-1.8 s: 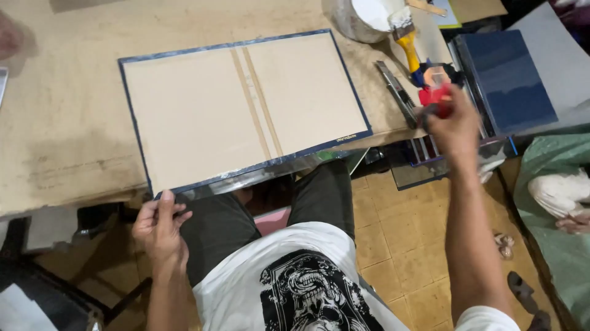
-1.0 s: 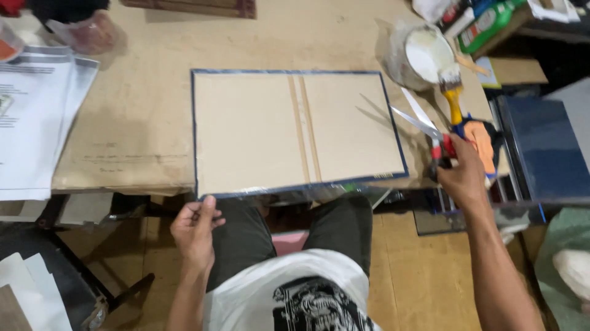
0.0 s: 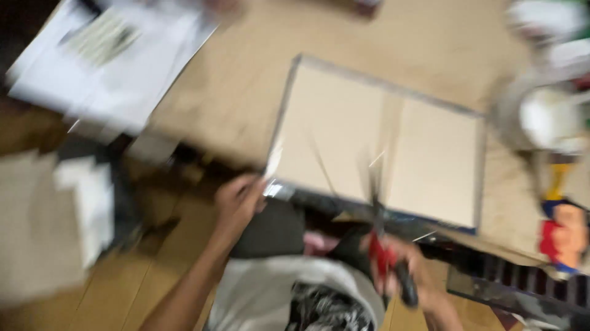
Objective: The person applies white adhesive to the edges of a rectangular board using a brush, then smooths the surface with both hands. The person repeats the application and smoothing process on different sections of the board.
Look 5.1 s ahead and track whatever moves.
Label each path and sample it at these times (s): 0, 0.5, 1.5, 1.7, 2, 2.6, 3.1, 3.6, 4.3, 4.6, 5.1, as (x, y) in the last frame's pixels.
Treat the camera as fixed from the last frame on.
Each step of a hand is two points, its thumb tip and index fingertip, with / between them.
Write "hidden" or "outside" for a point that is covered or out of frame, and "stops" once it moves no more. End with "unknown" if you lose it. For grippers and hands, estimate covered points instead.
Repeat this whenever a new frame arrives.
blue-edged book cover board: (383, 147) (383, 147) (383, 147) (383, 147) (383, 147) (383, 147) (383, 147) (371, 157) (372, 157) (376, 164) (376, 164)
red and black scissors: (378, 225) (310, 258) (391, 283) (415, 305) (423, 323) (443, 327) (434, 304) (436, 294) (428, 290) (420, 292) outside
left hand: (264, 181)/(264, 183) (260, 184)/(264, 185) (287, 217)/(296, 219) (324, 228)/(332, 222) (324, 225)/(319, 234) (336, 208)/(327, 231) (440, 255)/(425, 243) (444, 242)/(442, 252) (447, 245)/(444, 254) (463, 267)/(456, 260) (442, 256)/(439, 256)
right hand: (391, 284)/(361, 250) (324, 291)/(309, 273) (388, 325)/(379, 294) outside/(399, 315) outside/(402, 326) outside/(401, 318) (417, 313)/(392, 297) (414, 300)/(397, 289) (402, 295)/(391, 285) (393, 294)/(386, 288) outside

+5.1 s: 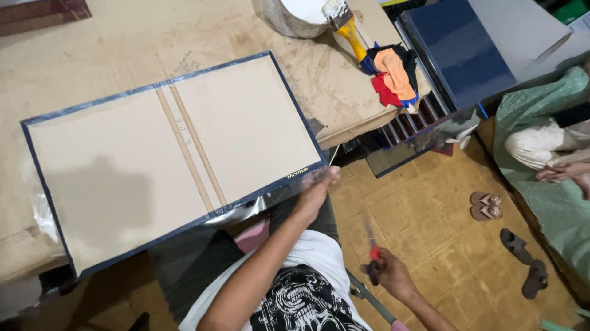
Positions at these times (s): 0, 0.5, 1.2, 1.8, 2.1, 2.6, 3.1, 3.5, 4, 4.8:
red and black scissors: (373, 246) (421, 99) (383, 66) (380, 80) stops
left hand: (337, 170)/(338, 171) (313, 213)/(309, 233) (223, 203)/(279, 187) (259, 217)/(271, 189) (285, 231)/(290, 212) (280, 242)/(289, 241) (282, 244)/(287, 237) (225, 232)/(231, 228) outside outside
right hand: (369, 265)/(369, 254) (395, 126)/(412, 111) (396, 74)/(401, 65) (279, 228)/(268, 227) (294, 222)/(289, 217) (293, 236)/(288, 221) (293, 231)/(287, 232) (247, 238)/(227, 221) (334, 84)/(337, 81) (338, 89)/(336, 90)

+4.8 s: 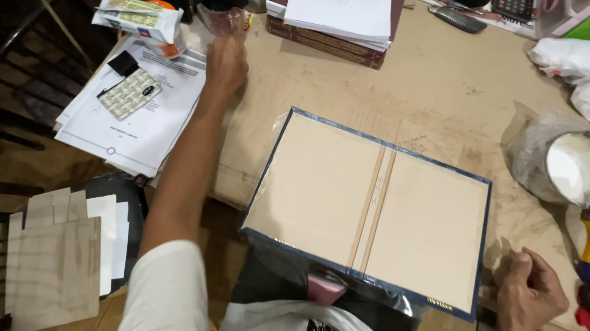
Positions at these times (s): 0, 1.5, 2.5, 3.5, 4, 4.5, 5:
blue-edged book cover board: (371, 210) (371, 210) (371, 211) (378, 183) stops
left hand: (234, 52)/(242, 48) (280, 244)/(272, 226) (251, 229)/(256, 227) (260, 207)/(254, 210) (260, 203)/(255, 212) (255, 197)/(252, 214) (261, 203)/(250, 190)
right hand: (526, 255)/(521, 251) (461, 303)/(457, 307) (461, 305)/(459, 312) (464, 282)/(460, 294) (465, 273)/(458, 289) (469, 274)/(458, 294) (481, 283)/(479, 274)

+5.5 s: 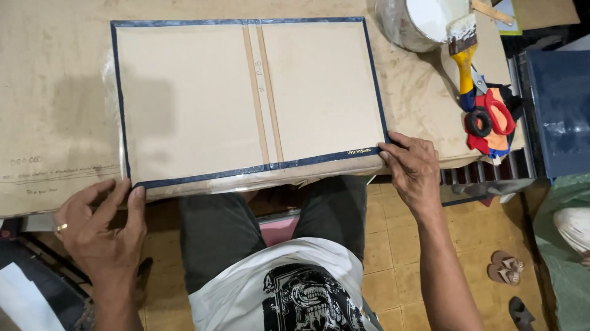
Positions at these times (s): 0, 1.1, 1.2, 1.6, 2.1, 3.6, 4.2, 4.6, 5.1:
yellow and blue handled brush: (465, 63) (465, 63) (465, 63) (465, 63) (465, 63) (465, 63) (465, 63) (465, 63) (480, 67)
left hand: (138, 186)/(126, 181) (136, 198)/(140, 196) (135, 195)/(141, 194) (140, 207)/(145, 199) (143, 199)/(138, 198) (136, 192)/(134, 195) (137, 195)/(134, 195) (135, 197)/(124, 195) (259, 151)/(250, 127)
right hand: (384, 154)/(381, 144) (390, 150)/(390, 141) (393, 150)/(392, 141) (393, 151)/(390, 144) (392, 156)/(388, 149) (378, 164)/(375, 160) (381, 167)/(378, 162) (474, 77)/(441, 74) (466, 59)/(472, 53)

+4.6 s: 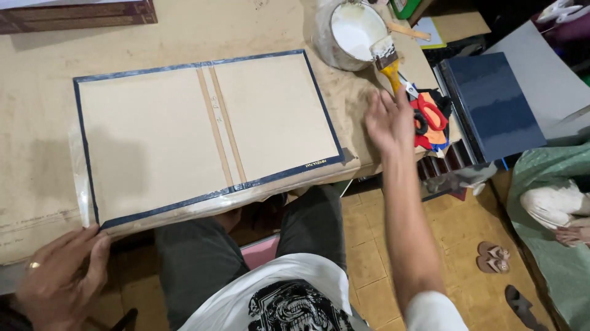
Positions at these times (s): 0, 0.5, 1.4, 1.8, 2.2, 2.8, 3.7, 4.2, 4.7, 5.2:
yellow and blue handled brush: (392, 74) (397, 79) (343, 171) (335, 181) (317, 174) (258, 220) (203, 261) (164, 215) (97, 319) (120, 269)
left hand: (107, 234)/(97, 234) (222, 174)/(211, 154) (275, 169)/(250, 136) (276, 168)/(252, 138) (231, 161)/(244, 136) (218, 169)/(245, 141) (182, 189)/(169, 141) (151, 193)/(136, 155) (147, 190)/(115, 173) (131, 191)/(113, 166)
right hand: (402, 87)/(379, 88) (384, 74)/(387, 68) (351, 181)/(351, 177) (337, 192)/(336, 193) (349, 195)/(333, 185) (278, 229)/(271, 219) (209, 283)/(208, 272) (165, 228)/(159, 215) outside/(123, 325) (139, 287)/(124, 281)

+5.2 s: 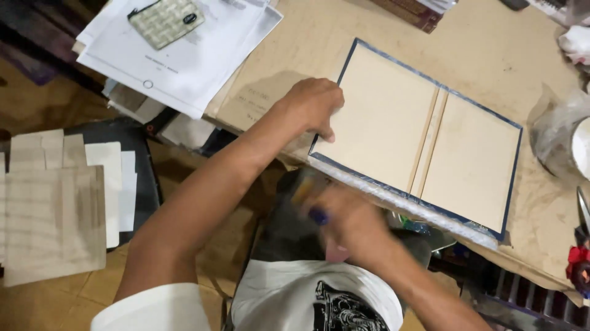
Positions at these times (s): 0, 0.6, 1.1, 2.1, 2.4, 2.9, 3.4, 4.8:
yellow and blue handled brush: (304, 193) (326, 152) (383, 217) (542, 246) (531, 267) (412, 264) (435, 207) (446, 233)
left hand: (328, 140)/(331, 114) (329, 140)/(337, 110) (375, 142)/(349, 102) (427, 180)/(435, 154) (424, 185)/(439, 152) (435, 194)/(443, 149) (430, 189)/(445, 148) (453, 196)/(461, 142)
right hand: (311, 216)/(313, 206) (331, 171)/(325, 162) (399, 233)/(385, 237) (527, 243)/(535, 237) (523, 271)/(533, 283) (420, 279)/(408, 265) (433, 218)/(432, 209) (445, 258)/(449, 241)

